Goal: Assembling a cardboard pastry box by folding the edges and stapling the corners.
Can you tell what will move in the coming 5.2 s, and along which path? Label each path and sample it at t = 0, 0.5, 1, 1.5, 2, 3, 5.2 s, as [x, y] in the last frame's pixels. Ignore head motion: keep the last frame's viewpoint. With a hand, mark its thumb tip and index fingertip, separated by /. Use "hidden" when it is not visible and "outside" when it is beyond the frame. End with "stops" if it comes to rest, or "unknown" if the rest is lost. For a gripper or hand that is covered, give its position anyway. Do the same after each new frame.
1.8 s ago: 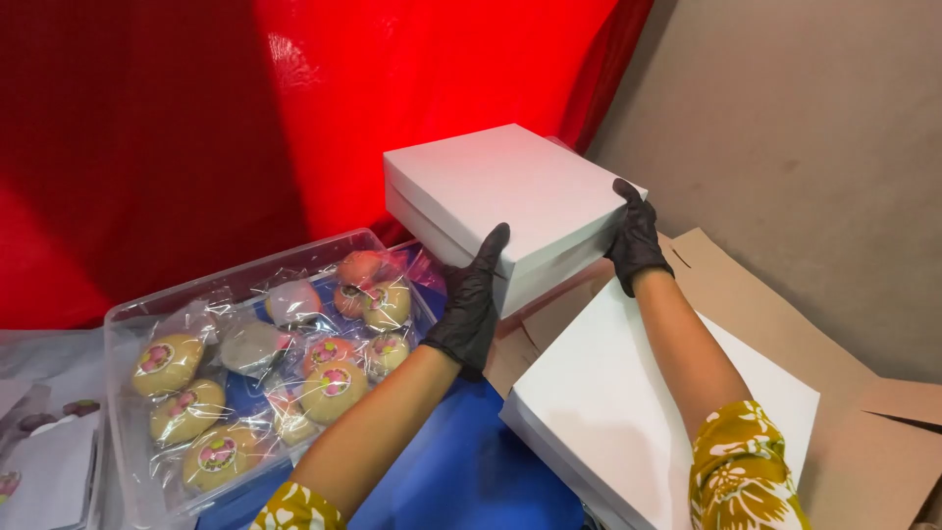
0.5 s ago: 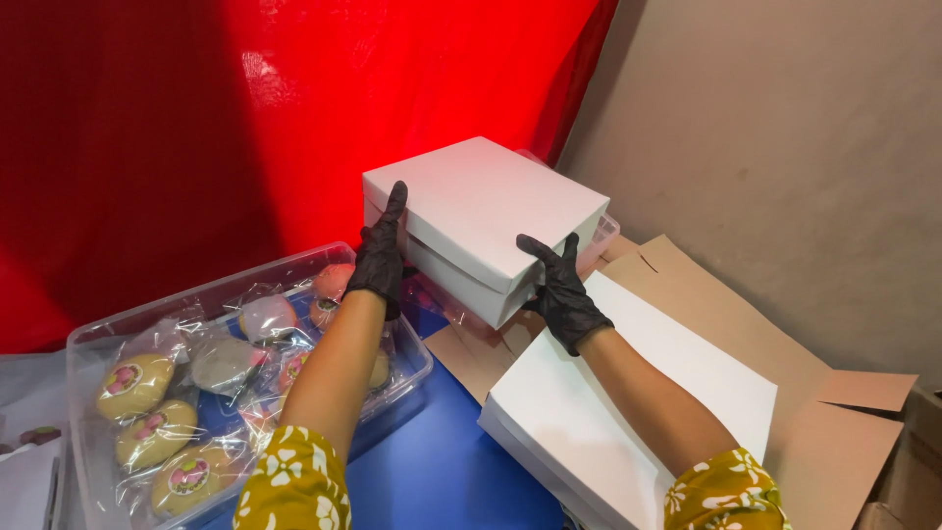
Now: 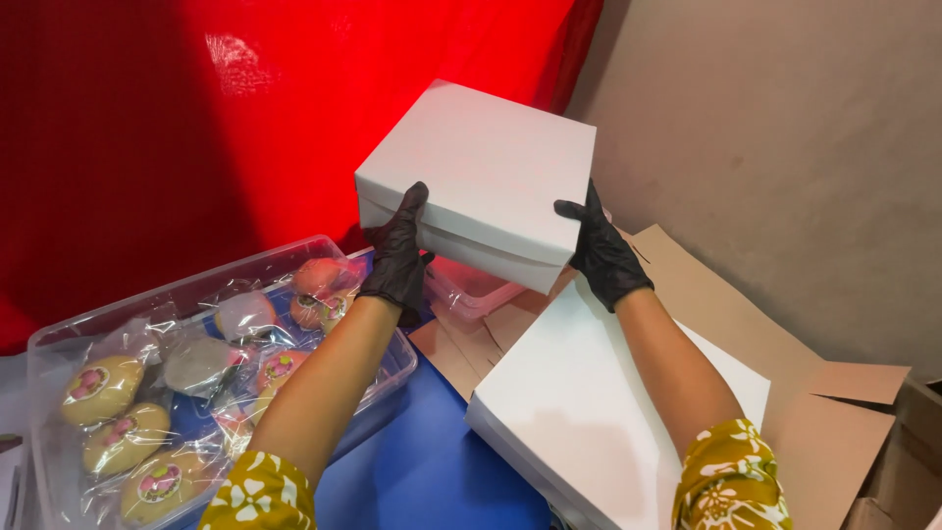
white cardboard pastry box: [480, 180] [473, 191] [474, 192] [484, 245] stops
white cardboard pastry box: [611, 408] [611, 408] [611, 408] [612, 414] [616, 436] [727, 424] [488, 162]
left hand: [432, 179]/[374, 222] [425, 200]/[377, 245] [433, 237]/[390, 257] [467, 388]/[470, 374] [458, 402]/[481, 413] [597, 461]/[602, 431] [360, 114]/[307, 125]
right hand: [552, 206]/[576, 175] [536, 208]/[561, 176] [518, 211]/[540, 181] [704, 324]/[747, 325] [733, 379]/[735, 358] [874, 375]/[850, 392] [622, 117]/[667, 83]

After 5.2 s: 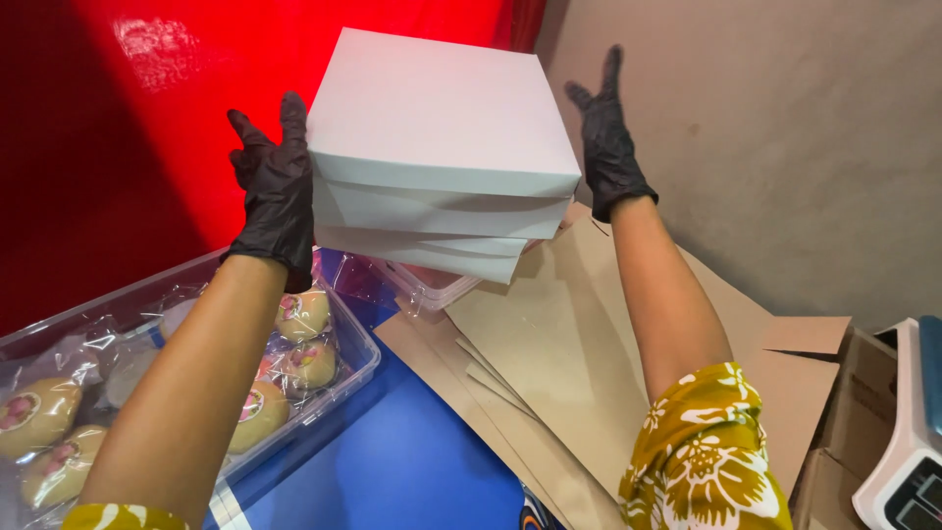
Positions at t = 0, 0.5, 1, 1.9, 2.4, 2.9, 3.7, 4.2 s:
large slotted cardboard box blank: [603, 346] [603, 346] [641, 372] [650, 447] [640, 398] [641, 367] [648, 399] [648, 399]
left hand: [282, 104]/[226, 119] [441, 529]/[422, 466] outside/[421, 479] outside/[391, 504] [486, 407]/[478, 438] [497, 401]/[490, 407] outside outside
right hand: [579, 95]/[625, 56] [492, 379]/[518, 330] [525, 369]/[516, 374] [490, 384]/[524, 382] [523, 355]/[543, 352] [516, 355]/[524, 352] [438, 417]/[433, 387] outside

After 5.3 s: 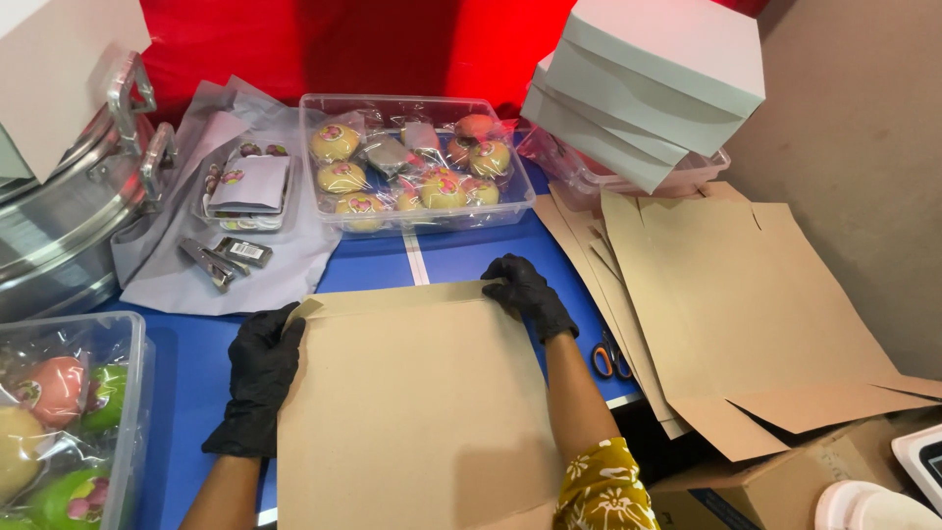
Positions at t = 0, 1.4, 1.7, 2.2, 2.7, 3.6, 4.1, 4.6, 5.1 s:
flat cardboard lid sheet: [417, 420] [422, 430] [428, 435] [449, 421] [436, 415] [437, 413] [443, 413] [445, 416] [453, 383]
left hand: [299, 320]/[293, 305] [260, 318]/[258, 312] [303, 323]/[293, 307] [310, 317]/[301, 317] [286, 313]/[282, 310] [309, 333]/[297, 312] [325, 326]/[320, 294] [313, 340]/[310, 320] [326, 335]/[317, 321]
right hand: [482, 292]/[482, 279] [430, 314]/[431, 310] [438, 316]/[433, 308] [384, 322]/[377, 302] [342, 320]/[332, 301] [341, 310]/[338, 292] [342, 312]/[334, 293] [343, 312]/[335, 292] [323, 326]/[320, 312]

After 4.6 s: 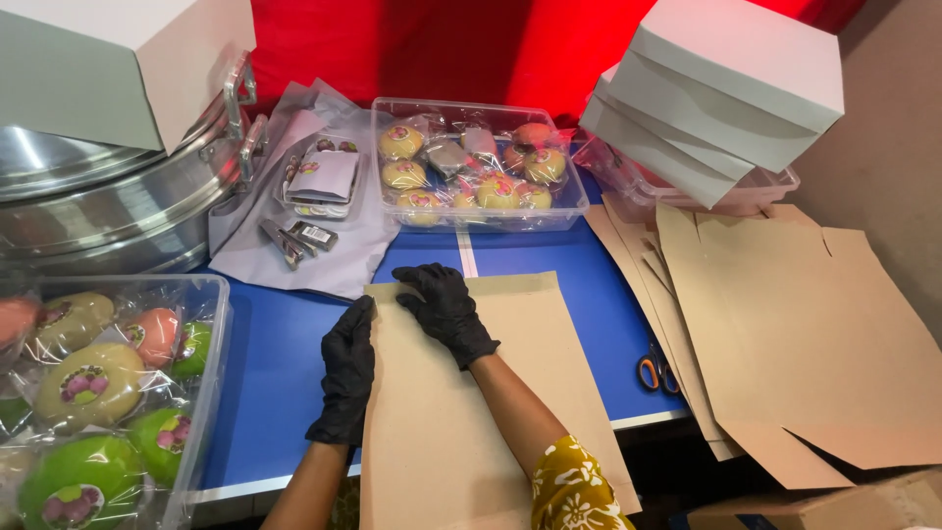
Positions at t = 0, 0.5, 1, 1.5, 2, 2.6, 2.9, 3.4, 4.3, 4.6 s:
flat cardboard lid sheet: [486, 405] [496, 375] [501, 361] [509, 356] [526, 355] [502, 369] [503, 381] [506, 382] [515, 380] [516, 380]
left hand: [369, 319]/[367, 300] [382, 315]/[373, 302] [408, 312]/[394, 278] [398, 304]/[402, 276] [405, 321]/[404, 314] [391, 364]/[391, 369] [388, 370]/[386, 372] [383, 369]/[383, 366] [393, 384]/[397, 368] [394, 384]/[397, 371]
right hand: [399, 294]/[394, 274] [380, 305]/[377, 293] [403, 320]/[395, 287] [407, 338]/[406, 286] [417, 371]/[414, 311] [477, 230]/[472, 225] [489, 244]/[479, 244] [496, 256]/[493, 249] [501, 252]/[498, 242] [509, 258]/[504, 250]

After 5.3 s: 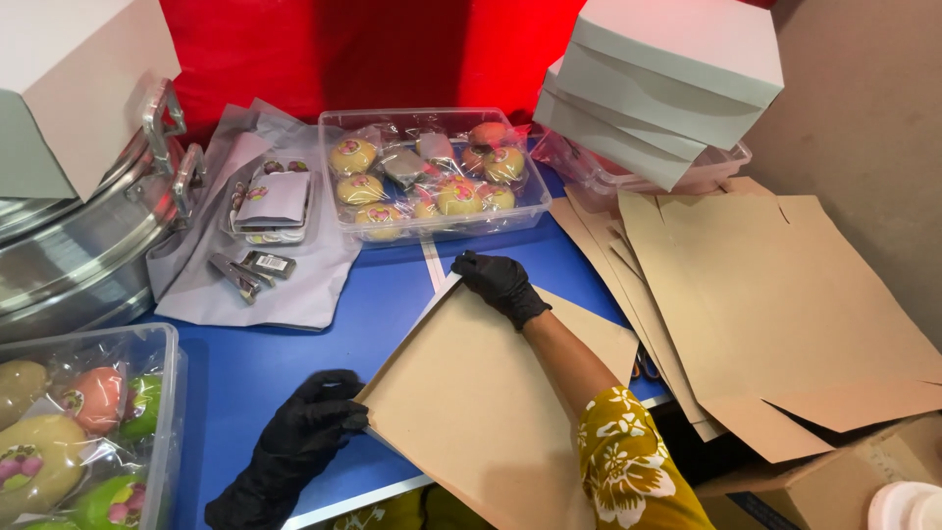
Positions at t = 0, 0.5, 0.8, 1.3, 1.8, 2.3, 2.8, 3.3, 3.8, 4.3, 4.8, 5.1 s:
flat cardboard lid sheet: [493, 395] [501, 398] [520, 395] [536, 387] [526, 392] [471, 414] [468, 410] [470, 408] [468, 406] [476, 412] [462, 359] [470, 363]
left hand: [358, 427]/[365, 408] [358, 437]/[365, 423] [396, 438]/[396, 431] [418, 452]/[431, 411] [408, 479]/[422, 458] outside/[387, 473] [365, 515]/[389, 464] outside outside outside [398, 500]/[385, 474] [379, 365]/[377, 341]
right hand: [466, 277]/[452, 268] [459, 260]/[458, 272] [472, 278]/[460, 262] [465, 275]/[462, 265] [443, 296]/[439, 280] [362, 335]/[348, 325] [351, 381]/[345, 323] [350, 378]/[344, 326] [347, 350]/[341, 330] [345, 340]/[352, 300] [336, 279]/[334, 259] [339, 284]/[335, 270]

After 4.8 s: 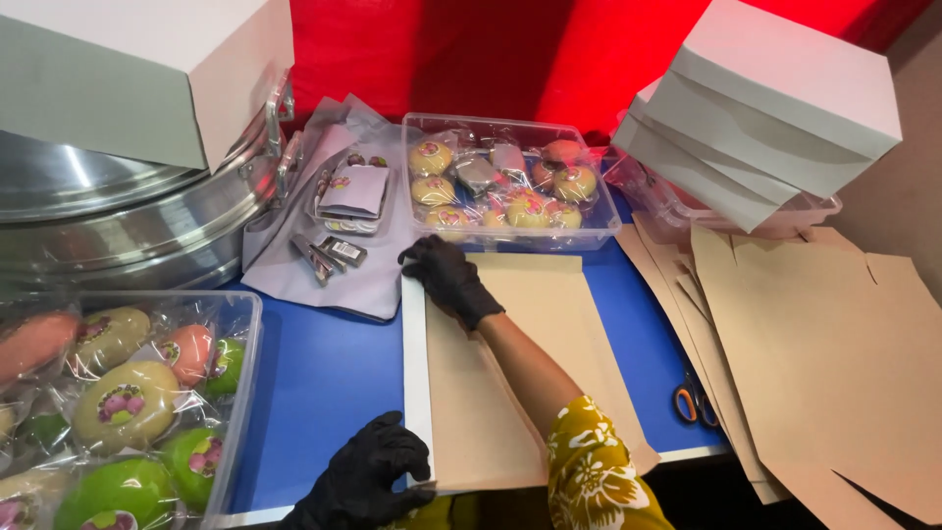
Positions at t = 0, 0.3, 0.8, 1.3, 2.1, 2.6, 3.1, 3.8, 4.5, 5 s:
flat cardboard lid sheet: [515, 371] [521, 376] [527, 405] [524, 405] [526, 416] [527, 419] [527, 422] [522, 410] [516, 407] [523, 416]
left hand: [439, 500]/[428, 472] [433, 363]/[434, 339] [454, 352]/[443, 314] [460, 346]/[441, 308] [445, 343]/[445, 326] [434, 342]/[429, 311] [436, 343]/[429, 307] [448, 338]/[437, 313] [401, 316]/[399, 300] [422, 312]/[423, 295]
right hand: [401, 273]/[402, 254] [402, 278]/[401, 264] [429, 290]/[428, 275] [435, 299]/[436, 293] [438, 311]/[431, 309] [444, 322]/[436, 315] [455, 311]/[445, 297] [461, 291]/[457, 277] [433, 286]/[428, 275] [430, 306]/[443, 306]

